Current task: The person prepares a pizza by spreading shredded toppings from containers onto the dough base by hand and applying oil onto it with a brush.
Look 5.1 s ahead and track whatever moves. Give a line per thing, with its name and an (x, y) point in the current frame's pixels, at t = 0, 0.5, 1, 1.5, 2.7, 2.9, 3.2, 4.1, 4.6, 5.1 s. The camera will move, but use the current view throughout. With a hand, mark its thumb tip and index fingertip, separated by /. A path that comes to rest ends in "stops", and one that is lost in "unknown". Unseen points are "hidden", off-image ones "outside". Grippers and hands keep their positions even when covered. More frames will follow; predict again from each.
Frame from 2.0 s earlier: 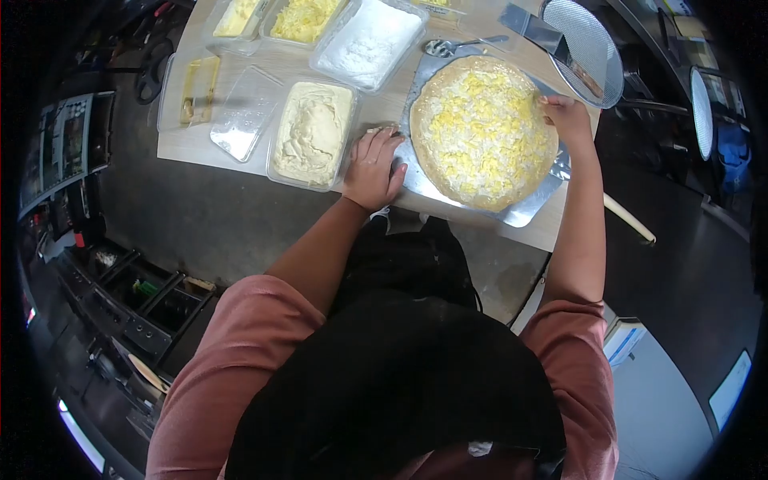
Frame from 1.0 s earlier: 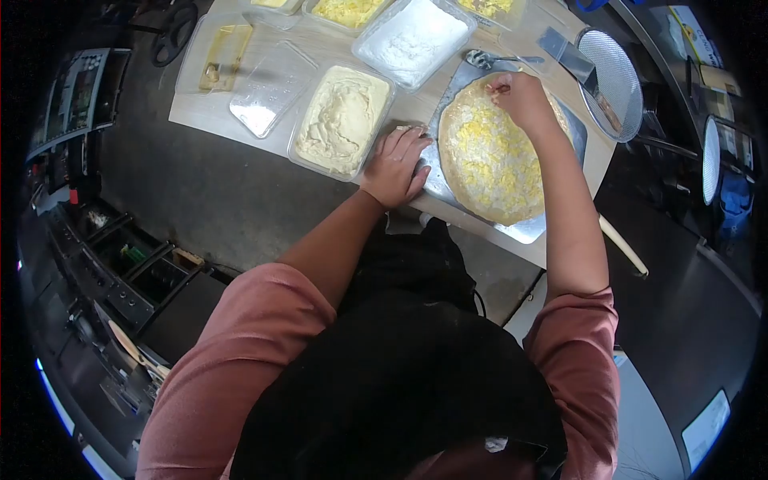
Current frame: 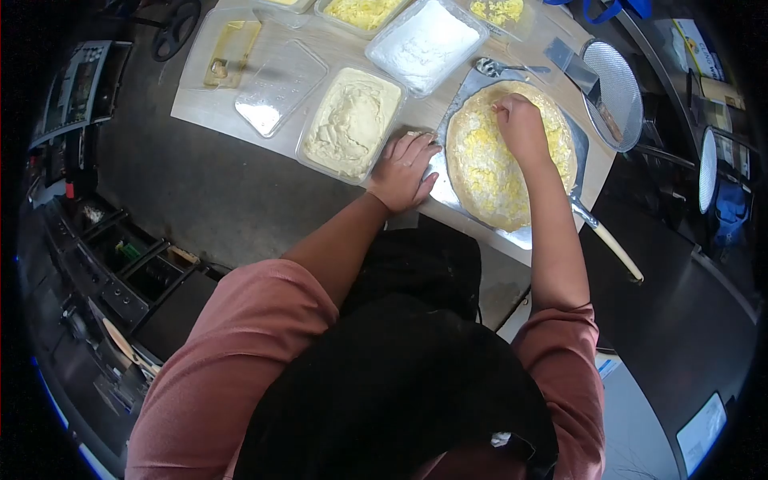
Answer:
clump of yellow shredded topping: hidden hidden hidden hidden hidden hidden hidden hidden (474, 11) (494, 73)
right hand: (505, 114)/(497, 104) (514, 114)/(509, 98) (499, 22)/(494, 15) (523, 39)/(520, 37) (498, 110)/(496, 101) (507, 108)/(506, 100) (518, 107)/(518, 101) (534, 85)/(536, 81) (478, 15)/(470, 8) (566, 18)/(558, 19)

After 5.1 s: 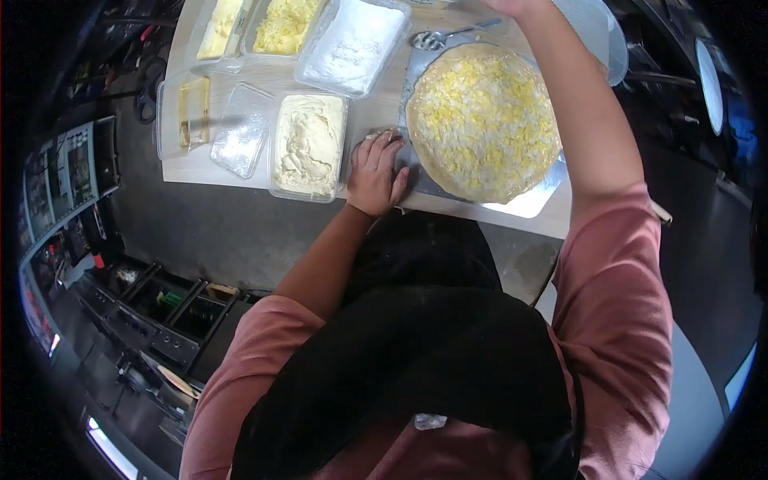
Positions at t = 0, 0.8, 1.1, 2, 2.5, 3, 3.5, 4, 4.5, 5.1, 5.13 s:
clump of yellow shredded topping: (438, 44) (498, 177) (497, 180) (503, 158) hidden hidden hidden hidden hidden hidden hidden
left hand: (404, 168)/(400, 141) (492, 185)/(491, 169) (488, 183)/(486, 172) (487, 173)/(492, 161) (477, 138)/(479, 125) (481, 151)/(480, 134) (494, 151)/(488, 136) (460, 144)/(466, 135) (469, 138)/(473, 134) (515, 154)/(517, 151) (514, 152)/(516, 149)
right hand: outside (495, 185)/(497, 177) (492, 185)/(495, 178) (508, 159)/(506, 152) (513, 134)/(509, 126) (491, 143)/(485, 138) (492, 151)/(492, 137) (486, 143)/(479, 132) (534, 167)/(532, 158) (531, 172)/(530, 162) (531, 173)/(529, 163)

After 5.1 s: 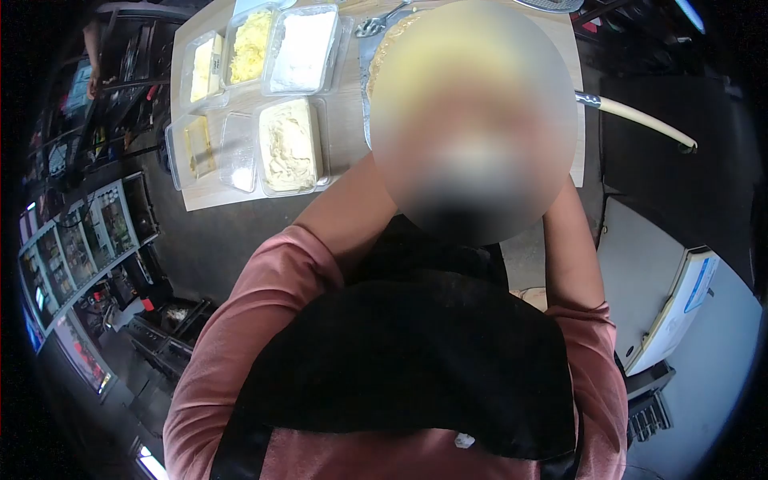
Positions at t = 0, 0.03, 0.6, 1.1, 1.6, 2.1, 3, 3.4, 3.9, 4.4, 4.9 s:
metal pizza peel with wooden handle: (582, 98) (582, 98) (582, 98) (582, 98) (582, 98) (582, 98) (582, 98) (582, 98) (544, 95) (566, 119) (571, 119)
pizza with yellow toppings: (458, 70) (458, 70) (458, 70) (458, 70) (458, 70) (458, 70) (458, 70) (458, 70) (453, 88) (490, 100) (495, 103)
metal spoon: (382, 20) (382, 20) (382, 20) (382, 20) (382, 20) (382, 20) (382, 20) (382, 20) (382, 20) (413, 14) (397, 4)
left hand: (480, 99)/(483, 96) (479, 98)/(481, 95) (471, 114)/(466, 110) (470, 96)/(468, 87) (463, 95)/(466, 90) (474, 114)/(464, 111) (475, 126)/(465, 113) (458, 140)/(447, 130) (469, 195)/(456, 197) (415, 26)/(405, 21) (430, 26)/(422, 19)
right hand: (506, 114)/(500, 104) (505, 114)/(500, 104) (497, 112)/(498, 108) (497, 84)/(487, 83) (485, 92)/(475, 85) (506, 89)/(485, 88) (503, 99)/(493, 97) (607, 103)/(608, 76) (622, 133)/(622, 124) (638, 149)/(637, 142) (640, 151)/(640, 146)

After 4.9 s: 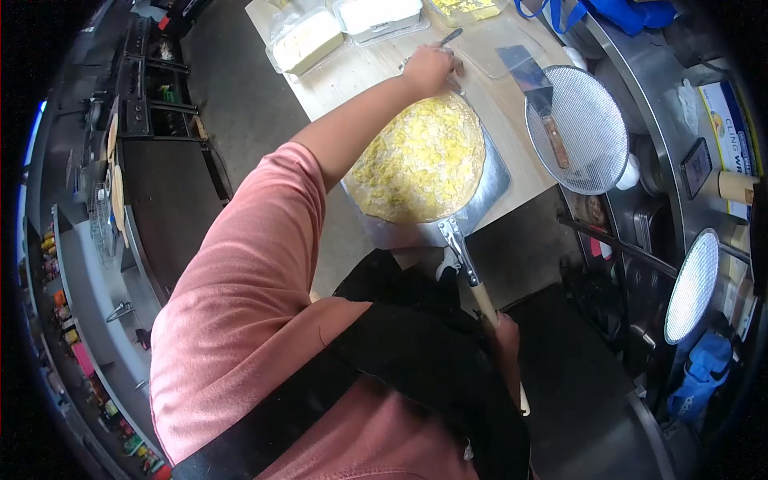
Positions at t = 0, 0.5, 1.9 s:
metal spoon: (442, 43) (408, 41) (408, 41)
left hand: (448, 79)/(452, 71) (448, 78)/(452, 67) (404, 65)/(439, 85)

